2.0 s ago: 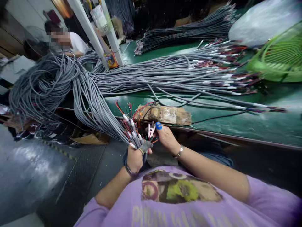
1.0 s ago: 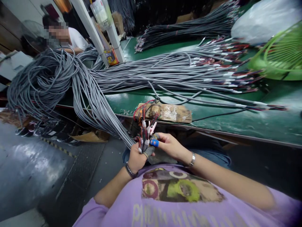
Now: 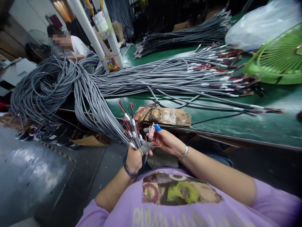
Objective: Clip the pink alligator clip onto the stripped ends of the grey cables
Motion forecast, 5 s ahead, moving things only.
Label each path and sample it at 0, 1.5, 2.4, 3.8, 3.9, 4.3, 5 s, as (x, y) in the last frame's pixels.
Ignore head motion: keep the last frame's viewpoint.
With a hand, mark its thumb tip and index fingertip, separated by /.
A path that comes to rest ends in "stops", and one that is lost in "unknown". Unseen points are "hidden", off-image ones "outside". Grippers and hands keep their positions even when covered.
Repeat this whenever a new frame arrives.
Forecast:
left hand: (151, 143)/(148, 150) (149, 145)/(149, 151) (148, 145)/(150, 153) (149, 148)/(149, 155) (151, 149)/(150, 156) (149, 148)/(149, 154) (148, 143)/(148, 151)
right hand: (152, 125)/(148, 131) (154, 126)/(151, 133) (156, 121)/(149, 130) (149, 146)/(149, 148) (148, 146)/(149, 151) (148, 147)/(149, 149) (154, 128)/(150, 134)

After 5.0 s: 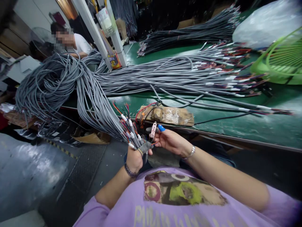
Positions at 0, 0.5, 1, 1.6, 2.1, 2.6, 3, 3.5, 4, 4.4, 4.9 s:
left hand: (150, 141)/(150, 150) (152, 141)/(151, 149) (153, 141)/(150, 147) (150, 141)/(150, 149) (151, 141)/(152, 148) (149, 144)/(150, 152) (161, 154)/(157, 156) (150, 145)/(151, 149) (147, 144)/(148, 148) (145, 143)/(148, 149) (152, 148)/(152, 155)
right hand: (156, 127)/(152, 133) (157, 122)/(151, 130) (159, 120)/(151, 129) (156, 125)/(153, 132) (156, 121)/(151, 129) (157, 129)/(153, 139) (150, 148)/(152, 151) (154, 147)/(154, 146) (148, 143)/(151, 144) (150, 143)/(153, 147) (149, 144)/(152, 147)

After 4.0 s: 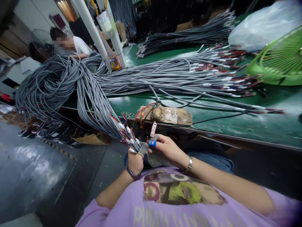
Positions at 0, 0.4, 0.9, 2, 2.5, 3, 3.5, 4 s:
left hand: (147, 143)/(148, 147) (145, 142)/(148, 148) (152, 147)/(151, 154) (153, 141)/(152, 147) (155, 141)/(154, 147) (153, 145)/(151, 150) (153, 140)/(152, 147) (153, 141)/(153, 148)
right hand: (148, 142)/(151, 143) (149, 142)/(153, 146) (148, 143)/(152, 145) (154, 126)/(153, 134) (155, 120)/(150, 128) (155, 122)/(152, 130) (157, 122)/(151, 129) (156, 120)/(152, 127)

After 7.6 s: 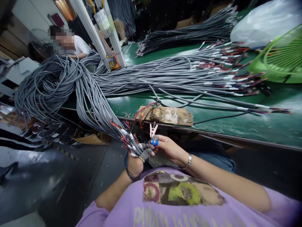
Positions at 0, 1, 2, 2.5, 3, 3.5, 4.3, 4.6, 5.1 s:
bunch of grey cables with stripped ends: (97, 109) (97, 109) (96, 109) (95, 111) (95, 111) (94, 114) (85, 122) (83, 120) (85, 117)
left hand: (150, 148)/(150, 148) (149, 147)/(149, 145) (150, 145)/(149, 142) (144, 147)/(142, 140) (146, 148)/(143, 139) (150, 152)/(147, 141) unknown
right hand: (151, 142)/(155, 145) (158, 121)/(152, 131) (154, 123)/(149, 130) (155, 134)/(154, 137) (153, 140)/(153, 142) (151, 151)/(151, 154) (137, 159)/(136, 159) (127, 160)/(131, 159) (135, 162)/(139, 160)

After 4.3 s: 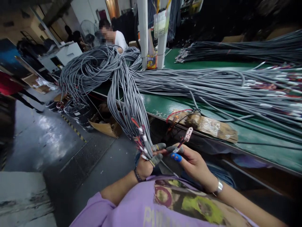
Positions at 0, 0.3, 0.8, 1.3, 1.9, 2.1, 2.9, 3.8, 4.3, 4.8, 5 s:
bunch of grey cables with stripped ends: (126, 106) (126, 103) (130, 101) (135, 101) (139, 99) (139, 99) (140, 98) stops
right hand: (173, 155)/(169, 155) (163, 152)/(162, 153) (171, 157)/(170, 158) (187, 151)/(185, 154) (184, 147)/(186, 149) (186, 146)/(187, 150) (184, 146)/(182, 147) (184, 145)/(183, 149) (197, 135)/(193, 141) (202, 129)/(189, 140) (201, 127)/(188, 135)

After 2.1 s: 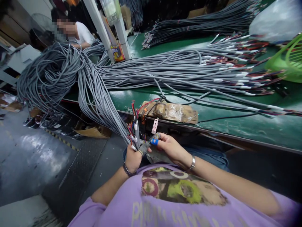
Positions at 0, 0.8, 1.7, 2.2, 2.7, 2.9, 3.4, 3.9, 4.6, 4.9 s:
left hand: (148, 143)/(150, 150) (147, 142)/(148, 151) (150, 144)/(149, 152) (148, 143)/(145, 150) (154, 140)/(150, 144) (155, 140)/(150, 145) (155, 143)/(150, 148) (155, 139)/(153, 147) (156, 139)/(154, 149) (153, 142)/(151, 151)
right hand: (150, 140)/(154, 143) (147, 142)/(149, 141) (148, 140)/(150, 143) (161, 126)/(160, 132) (160, 121)/(155, 132) (159, 119)/(153, 128) (162, 118)/(154, 128) (160, 120)/(154, 129) (160, 116)/(152, 125) (160, 118)/(153, 127)

